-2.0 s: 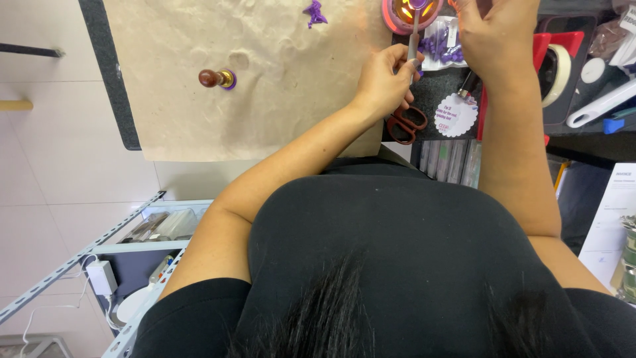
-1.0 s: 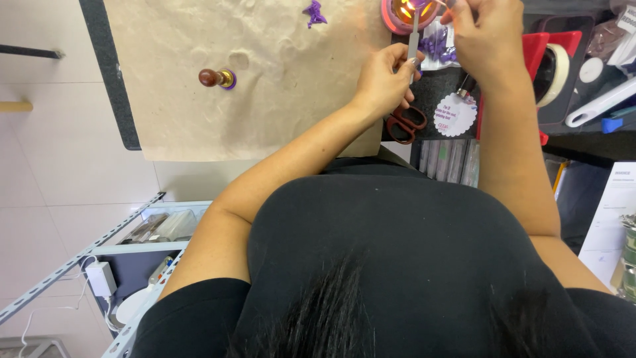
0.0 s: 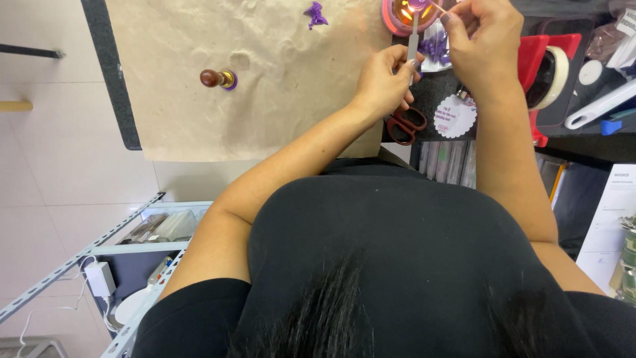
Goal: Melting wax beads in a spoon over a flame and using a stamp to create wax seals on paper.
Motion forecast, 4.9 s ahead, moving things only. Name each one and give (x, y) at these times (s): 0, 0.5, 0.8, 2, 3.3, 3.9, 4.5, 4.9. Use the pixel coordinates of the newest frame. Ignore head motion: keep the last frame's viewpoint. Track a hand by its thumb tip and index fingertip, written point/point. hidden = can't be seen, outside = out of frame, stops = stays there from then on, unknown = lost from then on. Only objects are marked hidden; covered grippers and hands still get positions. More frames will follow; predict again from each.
small metal melting spoon: (413, 41) (413, 42) (414, 41) (404, 41) (406, 27) (397, 43) (402, 40) (404, 37)
wooden cotton swab: (437, 7) (433, 11) (436, 7) (441, 64) (389, 96) stops
left hand: (413, 60)/(424, 62) (414, 60)/(424, 63) (414, 60)/(419, 69) (398, 60)/(410, 59) (386, 54)/(393, 61) (391, 58)/(399, 66) (396, 56)/(408, 57) (399, 55)/(409, 58)
right hand: (447, 14)/(448, 24) (441, 18)/(441, 22) (444, 16)/(440, 19) (440, 75)/(438, 74) (397, 39)/(402, 20) (422, 25)/(426, 9) unknown

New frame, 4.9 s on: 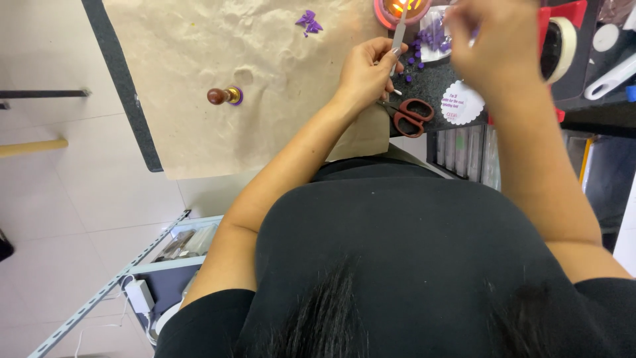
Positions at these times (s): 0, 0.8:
right hand: (446, 36)/(443, 46) (395, 90)/(397, 89)

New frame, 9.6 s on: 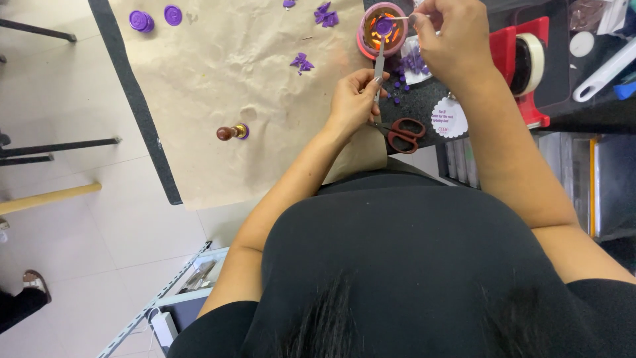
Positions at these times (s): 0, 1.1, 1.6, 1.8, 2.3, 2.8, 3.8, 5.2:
small metal melting spoon: (380, 61) (380, 58) (377, 59) (372, 57) (374, 64) (358, 99) (306, 131) (307, 130)
wooden cotton swab: (400, 18) (398, 29) (409, 36) (403, 86) (386, 108) stops
left hand: (378, 78)/(389, 77) (379, 76)/(390, 75) (376, 73)/(387, 73) (369, 71)/(380, 71) (375, 76)/(381, 78) (358, 113)/(362, 122) (287, 166)/(281, 159) (298, 165)/(288, 152)
right hand: (417, 16)/(415, 22) (413, 25)/(413, 44) (423, 37)/(425, 49) (417, 88)/(417, 90) (396, 90)/(390, 84) (357, 99)/(356, 102) (319, 136)/(322, 146) (320, 135)/(325, 141)

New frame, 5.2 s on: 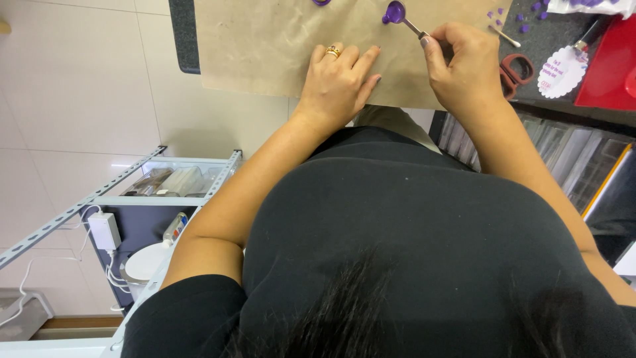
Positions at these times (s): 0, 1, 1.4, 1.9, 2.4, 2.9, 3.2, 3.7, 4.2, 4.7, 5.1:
left hand: (377, 73)/(374, 50) (377, 74)/(374, 51) (377, 75)/(374, 52) (377, 76)/(374, 54) (378, 76)/(375, 55) (377, 76)/(375, 56) (379, 76)/(374, 59) (379, 77)/(374, 62) stops

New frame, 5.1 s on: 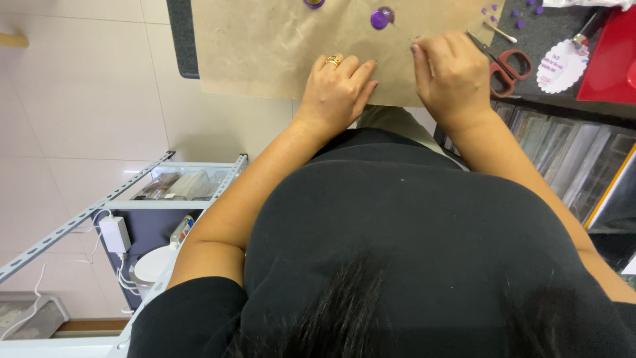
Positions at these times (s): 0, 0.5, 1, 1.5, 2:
small metal melting spoon: (402, 34) (404, 35) (408, 31) (407, 30) (479, 7)
left hand: (373, 79)/(371, 65) (376, 80)/(373, 67) (375, 74)/(369, 68) (247, 3)/(247, 11) (245, 3)/outside
right hand: (418, 44)/(422, 47) (419, 45)/(421, 48) (423, 41)/(423, 46) (423, 42)/(422, 48) (487, 35)/(478, 9)

